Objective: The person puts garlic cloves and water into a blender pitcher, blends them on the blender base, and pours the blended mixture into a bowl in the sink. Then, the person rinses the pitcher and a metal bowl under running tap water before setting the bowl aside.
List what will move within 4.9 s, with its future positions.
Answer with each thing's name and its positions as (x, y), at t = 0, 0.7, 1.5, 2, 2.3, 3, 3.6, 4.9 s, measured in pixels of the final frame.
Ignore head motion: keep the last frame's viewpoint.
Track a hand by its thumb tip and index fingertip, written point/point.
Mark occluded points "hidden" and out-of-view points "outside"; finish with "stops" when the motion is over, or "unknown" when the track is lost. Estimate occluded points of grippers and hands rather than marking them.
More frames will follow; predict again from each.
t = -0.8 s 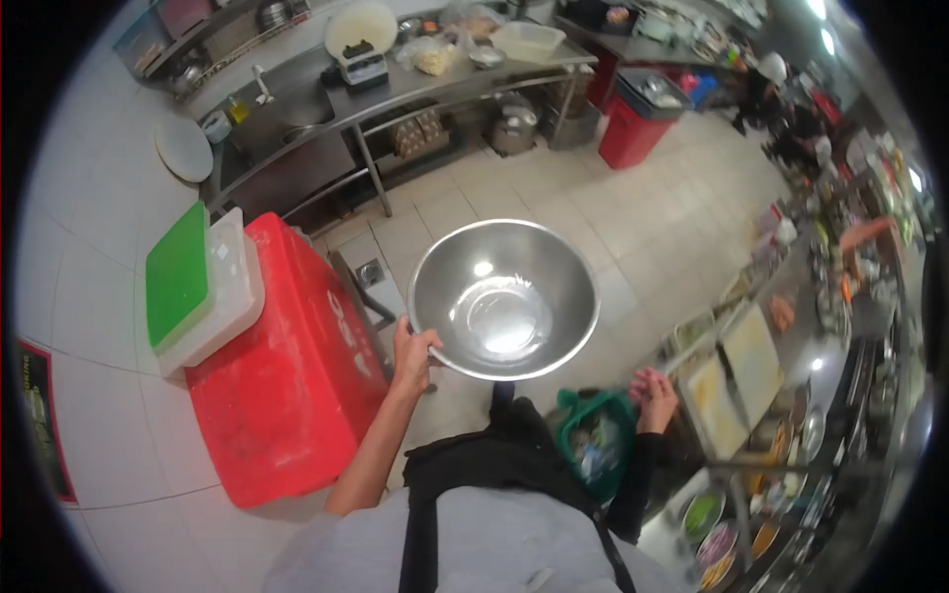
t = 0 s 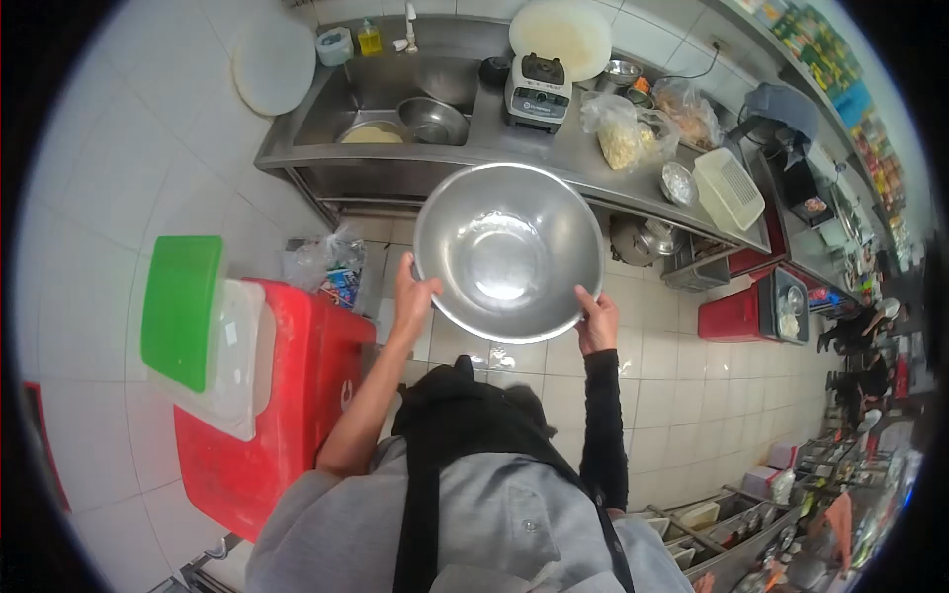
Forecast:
large steel mixing bowl: (509, 252) (431, 86) (424, 68) (426, 57) (437, 49) (404, 57) (418, 54) (375, 77)
left hand: (439, 286)/(432, 264) (369, 77)/(353, 75) (399, 42)/(400, 46) (395, 40)/(396, 45) (424, 43)/(428, 44) (374, 56)/(375, 50) (384, 61)/(386, 52) (365, 41)/(357, 49)
right hand: (583, 290)/(583, 290) (481, 96)/(479, 92) (457, 80)/(457, 76) (455, 66)/(456, 63) (463, 60)/(463, 58) (417, 34)/(415, 35) (392, 53)/(382, 60) (412, 93)/(412, 97)

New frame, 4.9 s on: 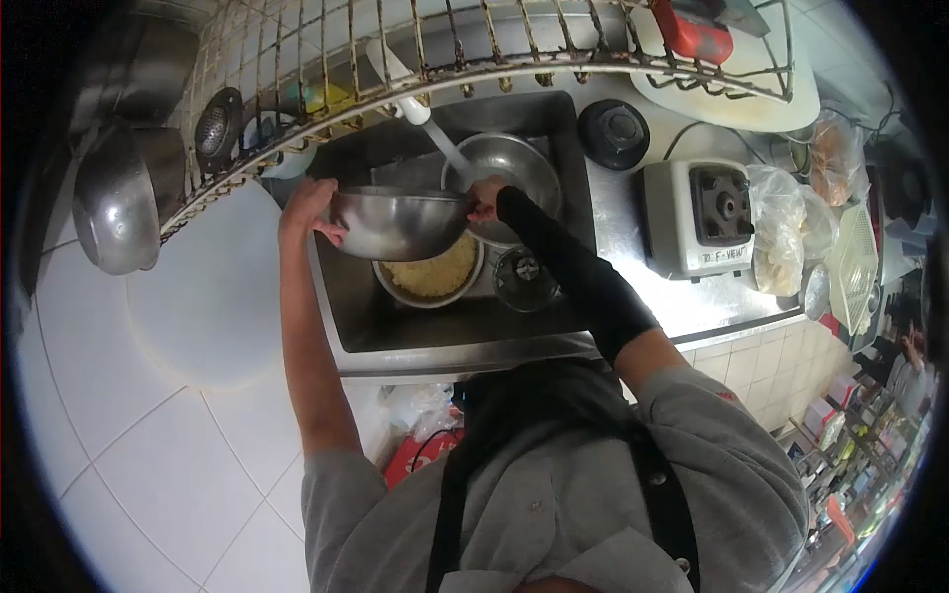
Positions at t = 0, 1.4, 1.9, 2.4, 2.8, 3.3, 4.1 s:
large steel mixing bowl: (397, 221) (525, 190) (489, 255) (395, 349) (411, 531) (405, 566) (408, 589)
white plastic container with green lid: hidden hidden (399, 551) (399, 551) (399, 551) (422, 563) outside
left hand: (336, 183)/(330, 192) (395, 103)/(396, 101) (381, 191)/(371, 183) (400, 396)/(382, 377) (453, 581)/(420, 565) (468, 571)/(446, 582) outside/(486, 587)
right hand: (467, 195)/(468, 199) (608, 263)/(609, 286) (558, 315)/(563, 341) (484, 325)/(496, 326) (465, 505)/(455, 497) (413, 538)/(411, 534) (416, 567)/(420, 556)

